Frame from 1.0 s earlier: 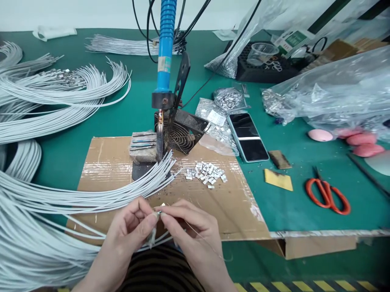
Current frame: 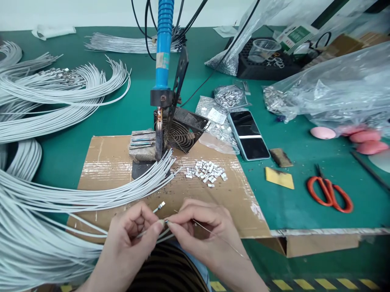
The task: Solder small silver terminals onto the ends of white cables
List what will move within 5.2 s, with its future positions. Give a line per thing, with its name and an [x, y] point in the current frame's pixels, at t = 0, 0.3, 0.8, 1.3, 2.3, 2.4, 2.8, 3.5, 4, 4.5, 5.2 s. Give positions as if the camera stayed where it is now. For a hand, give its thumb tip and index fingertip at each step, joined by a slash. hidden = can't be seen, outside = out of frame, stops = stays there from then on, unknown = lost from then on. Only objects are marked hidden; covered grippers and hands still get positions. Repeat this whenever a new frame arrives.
white cable: [141, 234] [144, 229] [143, 226] [144, 224] [143, 209] [143, 208] [143, 210] [144, 210] [145, 209] [144, 202] [141, 186]
thin solder wire: [216, 236] [200, 237] [206, 226] [194, 239] [248, 219] [247, 222] [250, 223] [207, 214] [206, 215] [194, 203] [186, 193]
small silver terminal: hidden hidden hidden hidden hidden hidden [212, 182] [167, 198] [167, 198] [164, 191] [159, 171]
left hand: [171, 220]/[156, 236] [168, 209]/[158, 229] [168, 209]/[158, 226] [168, 207]/[161, 215] [166, 199]/[157, 204] [165, 197]/[157, 202] [162, 198]/[159, 201] [167, 203]/[160, 206] [166, 202]/[160, 205] [164, 193]/[157, 197] [155, 177]/[152, 180]
right hand: [168, 221]/[165, 233] [168, 214]/[164, 226] [164, 212]/[159, 217] [165, 210]/[159, 215] [212, 180]/[209, 187] [210, 183]/[209, 183] [215, 183]/[214, 183] [168, 192]/[165, 197] [168, 193]/[163, 192] [195, 191]/[188, 198] [172, 178]/[174, 189]

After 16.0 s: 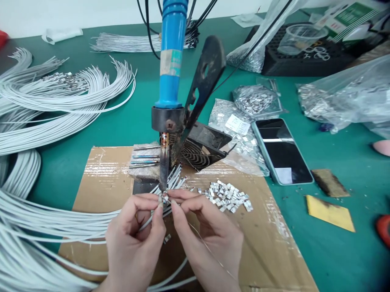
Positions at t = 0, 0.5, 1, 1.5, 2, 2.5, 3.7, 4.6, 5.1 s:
white cable: [145, 225] [145, 227] [147, 246] [153, 261] stops
white cable: hidden hidden [160, 217] [155, 233] outside [137, 257] [142, 264] [142, 258] [141, 253]
thin solder wire: [204, 242] [204, 244] [274, 217] [259, 266] [258, 269] [219, 279] [229, 282] [197, 268] [224, 279]
small silver terminal: [165, 199] [165, 200] [169, 239] [169, 249] stops
small silver terminal: hidden hidden hidden hidden [207, 209] [166, 237] [172, 253] [168, 248] [173, 244]
left hand: [162, 206]/[160, 210] [160, 207]/[160, 213] [162, 245]/[174, 249] [137, 241]/[145, 237] [185, 291]/outside [164, 236]/[162, 255] [170, 249]/[159, 268] [172, 239]/[163, 248] [165, 237]/[161, 244]
right hand: [175, 203]/[176, 221] [176, 206]/[177, 222] [294, 207]/[256, 204] [210, 210]/[206, 209] [208, 211]/[205, 211] [169, 239]/[162, 238] [171, 257]/[166, 269] [172, 253]/[158, 246] [172, 244]/[167, 241]

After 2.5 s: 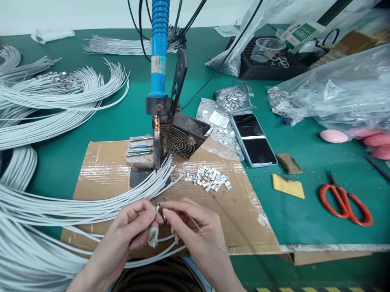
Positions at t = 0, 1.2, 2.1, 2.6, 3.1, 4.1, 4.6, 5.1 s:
white cable: [138, 225] [142, 231] [142, 223] [141, 220] [143, 223] [144, 224] [143, 214] [144, 215]
thin solder wire: [203, 232] [210, 234] [185, 224] [205, 228] [201, 228] [194, 238] [214, 226] [210, 224]
small silver terminal: [161, 208] [166, 220] [163, 214] [167, 210] [165, 210] [164, 212] [179, 209] [167, 206]
left hand: [160, 206]/[158, 224] [165, 218]/[156, 235] [166, 207]/[159, 217] [160, 207]/[157, 214] [161, 210]/[157, 215] [165, 204]/[157, 215] [164, 207]/[157, 213] [165, 209]/[160, 214]
right hand: [163, 210]/[158, 210] [166, 223]/[162, 232] [166, 219]/[155, 210] [166, 209]/[162, 210] [165, 209]/[159, 213] [162, 214]/[159, 220] [180, 207]/[173, 206] [171, 202]/[167, 202]

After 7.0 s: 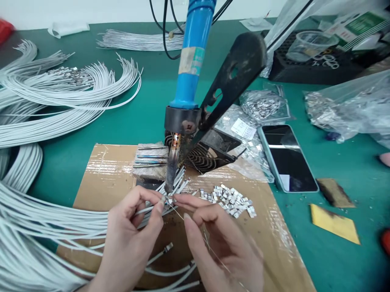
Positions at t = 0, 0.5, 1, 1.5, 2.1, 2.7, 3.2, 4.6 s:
white cable: [144, 211] [145, 206] [144, 203] stops
thin solder wire: [206, 243] [208, 237] stops
left hand: [164, 203]/[162, 210] [164, 199]/[163, 204] [162, 195]/[161, 200] [163, 196]/[162, 200] [163, 196]/[160, 200] [159, 195]/[157, 198] [162, 194]/[160, 200] [164, 196]/[159, 199]
right hand: [187, 215]/[190, 233] [187, 208]/[189, 225] [187, 205]/[191, 222] [186, 205]/[190, 222] [188, 205]/[191, 224] [183, 204]/[189, 222] [186, 205]/[188, 222] [183, 203]/[184, 221]

